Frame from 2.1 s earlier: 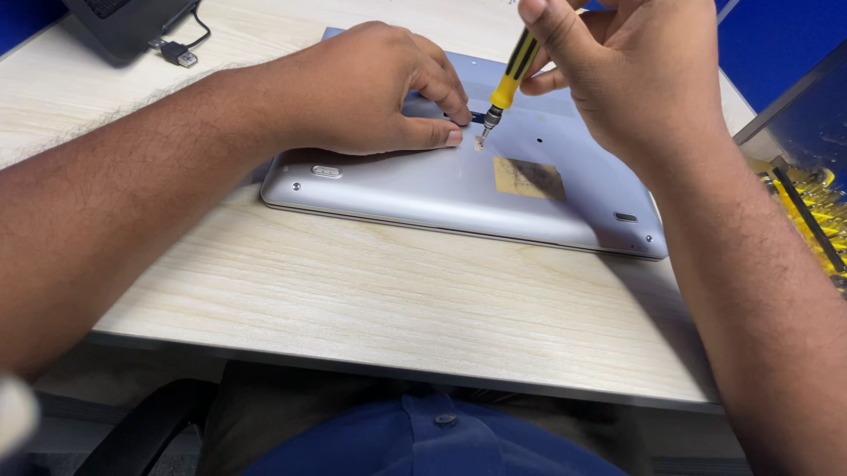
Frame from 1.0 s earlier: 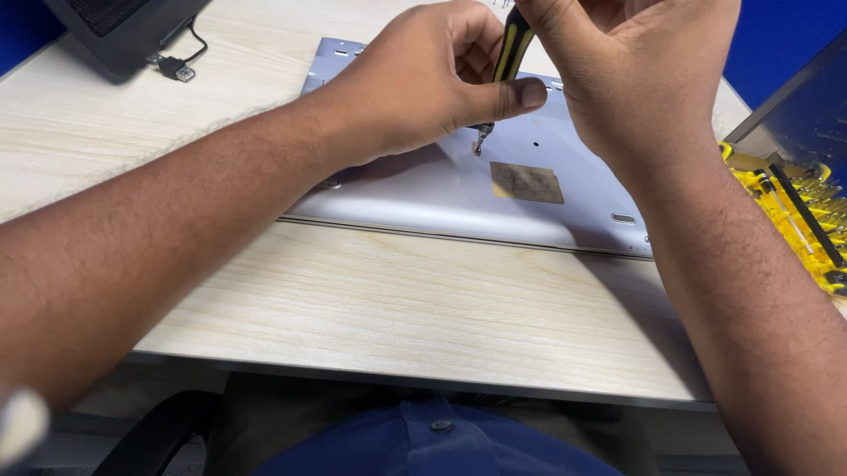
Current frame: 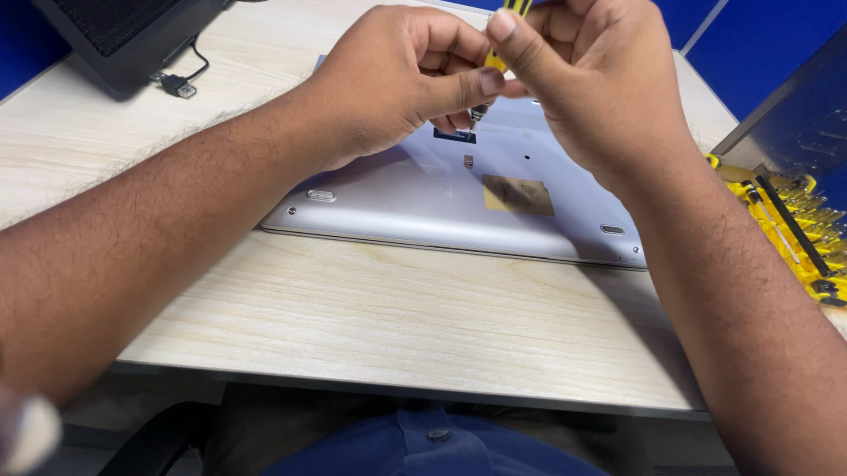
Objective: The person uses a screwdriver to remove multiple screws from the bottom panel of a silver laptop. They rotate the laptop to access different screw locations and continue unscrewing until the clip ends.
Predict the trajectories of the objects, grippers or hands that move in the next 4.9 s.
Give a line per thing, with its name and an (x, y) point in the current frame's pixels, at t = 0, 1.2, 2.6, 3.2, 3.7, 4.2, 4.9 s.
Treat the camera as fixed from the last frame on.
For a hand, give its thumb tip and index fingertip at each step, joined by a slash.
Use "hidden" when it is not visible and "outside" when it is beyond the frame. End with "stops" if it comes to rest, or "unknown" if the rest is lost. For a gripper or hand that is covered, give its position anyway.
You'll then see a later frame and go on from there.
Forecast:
yellow and black screwdriver: (503, 40) (786, 206) (770, 207) (761, 209) (753, 200) stops
left hand: (495, 80)/(495, 75) (477, 251)/(495, 198) (477, 250)/(490, 193) (470, 247)/(489, 195) (474, 247)/(493, 195) (473, 247)/(491, 196) (473, 246)/(488, 191)
right hand: (495, 18)/(503, 13) (743, 235)/outside (735, 236)/outside (714, 235)/outside (751, 254)/outside (774, 247)/(842, 196) (767, 240)/outside

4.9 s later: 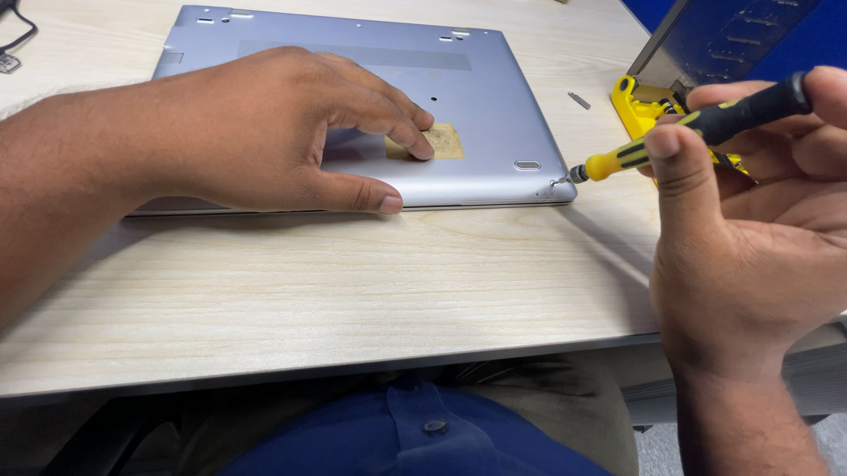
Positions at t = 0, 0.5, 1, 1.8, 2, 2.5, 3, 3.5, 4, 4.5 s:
yellow and black screwdriver: (678, 135) (682, 132) (686, 129) (632, 189) (619, 193) (574, 174) (604, 185) (596, 184) (576, 182) (575, 178)
left hand: (397, 216)/(411, 154) (401, 218)/(416, 158) (395, 219)/(418, 161) (398, 221)/(421, 161) (397, 223)/(423, 162) (410, 228)/(423, 176) (385, 91)/(419, 56) (403, 128)/(406, 140) (383, 128)/(388, 137) (383, 147)/(379, 127)
right hand: (692, 176)/(775, 111) (686, 173)/(792, 109) (676, 163)/(813, 88) (570, 199)/(597, 186) (573, 207)/(597, 193) (561, 202)/(580, 183) (569, 207)/(599, 188) (582, 212)/(611, 204) (570, 215)/(593, 203) (574, 205)/(601, 196)

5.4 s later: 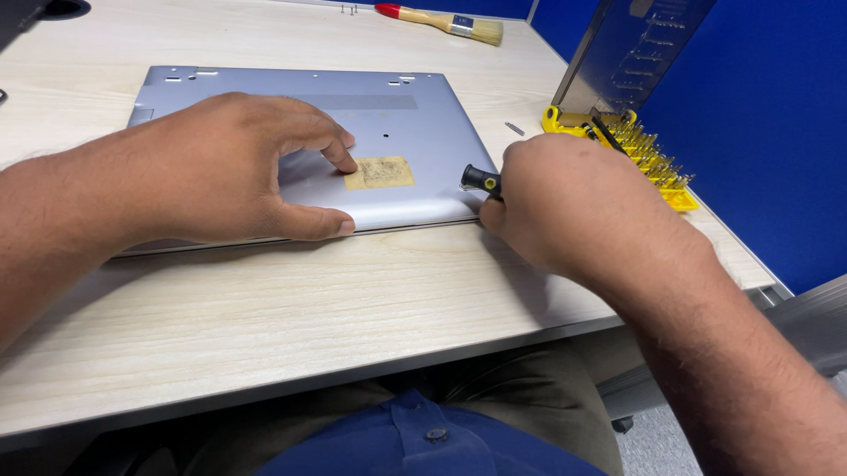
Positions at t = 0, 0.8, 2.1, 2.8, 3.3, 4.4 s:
silver laptop: (304, 140) (304, 140) (304, 140) (305, 150) (306, 152) (308, 162)
yellow and black screwdriver: (492, 184) (487, 185) (542, 206) (542, 204) (527, 182) (542, 175)
small gray strip: hidden hidden hidden (83, 221) (83, 221) (60, 160)
left hand: (342, 236)/(330, 175) (344, 239)/(334, 175) (344, 237)/(328, 166) (162, 80)/(157, 79) (136, 70)/(152, 66) (95, 175)/(83, 189)
right hand: (492, 217)/(534, 219) (482, 217)/(529, 226) (489, 210)/(500, 196) (478, 237)/(519, 218) (477, 201)/(516, 160) (483, 187)/(506, 190)

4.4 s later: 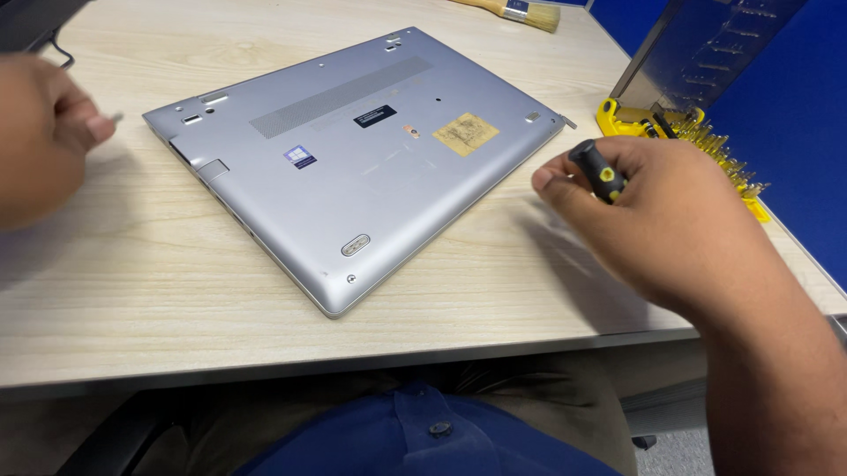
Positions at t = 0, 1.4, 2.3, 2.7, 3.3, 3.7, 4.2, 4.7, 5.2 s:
silver laptop: (360, 143) (365, 148) (382, 139) (384, 139) (410, 98) (445, 30) (424, 21) (412, 4) (403, 38)
yellow and black screwdriver: (607, 178) (558, 233) (569, 199) (569, 187) (626, 112) (641, 53) (645, 48) (639, 41) (628, 88)
small gray strip: (115, 119) (600, 188) hidden hidden hidden hidden hidden hidden hidden
left hand: (146, 137)/(133, 150) (144, 135)/(150, 84) (322, 266)/(302, 150) (383, 307)/(392, 205) (363, 198)/(368, 130) (205, 98)/(281, 57) (169, 77)/(217, 32) (172, 84)/outside (104, 135)/(281, 77)
right hand: (542, 185)/(563, 192) (502, 235)/(532, 249) (495, 234)/(542, 152) (501, 251)/(535, 139) (520, 152)/(561, 71) (512, 85)/(559, 47) (517, 80)/(563, 52) (505, 74)/(538, 48) (492, 102)/(535, 77)

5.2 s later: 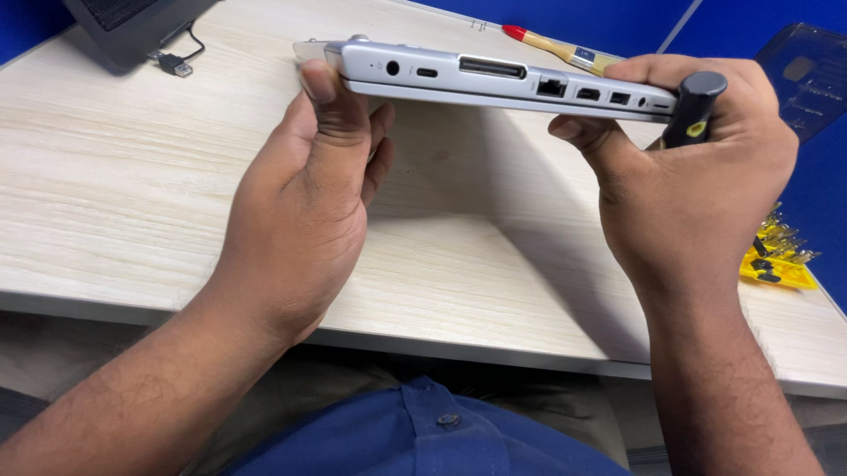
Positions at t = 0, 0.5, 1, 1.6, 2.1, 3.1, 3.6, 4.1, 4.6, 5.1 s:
silver laptop: (500, 59) (450, 79) (435, 76) (404, 85) (392, 86) (340, 71) (324, 71) (316, 64) (326, 67) (333, 69)
yellow and black screwdriver: (690, 124) (657, 132) (643, 124) (595, 143) (601, 156) (410, 103) (371, 130) (351, 131) (339, 154) (367, 131)
left hand: (325, 94)/(399, 77) (256, 111)/(383, 85) (229, 102)/(388, 91) (391, 143)/(417, 122) (414, 164)/(419, 150) (322, 127)/(400, 131) (309, 124)/(363, 129) (299, 121)/(334, 120) (296, 119)/(274, 87) (323, 132)/(287, 85)
right hand: (567, 122)/(609, 106) (526, 135)/(591, 99) (515, 136)/(580, 92) (482, 158)/(547, 103) (490, 188)/(537, 122) (378, 143)/(361, 90) (358, 160)/(328, 94) (341, 162)/(320, 108) (348, 169)/(344, 132) (352, 157)/(333, 116)

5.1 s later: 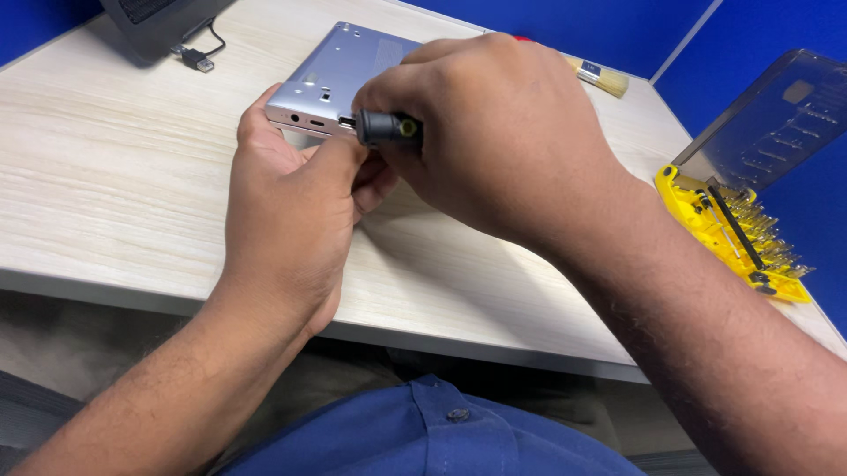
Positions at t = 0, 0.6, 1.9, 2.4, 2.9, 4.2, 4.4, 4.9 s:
silver laptop: (371, 69) (436, 71) (545, 87) (568, 108) (435, 111) (439, 166) (443, 165) (443, 156)
yellow and black screwdriver: (400, 130) (475, 150) (720, 208) (741, 228) (686, 275) (620, 316) (626, 312) (663, 249)
left hand: (358, 129)/(320, 82) (400, 184)/(370, 95) (552, 33)/(485, 79) (570, 54)/(494, 91) (473, 128)/(493, 169) (450, 225)/(454, 268) (442, 211)/(456, 242) (353, 98)/(334, 63)
right hand: (384, 153)/(369, 114) (410, 177)/(429, 94) (685, 162)/(682, 143) (708, 162)/(705, 147) (621, 240)/(619, 199) (563, 313)/(552, 253) (564, 309)/(553, 253) (593, 232)/(588, 218)

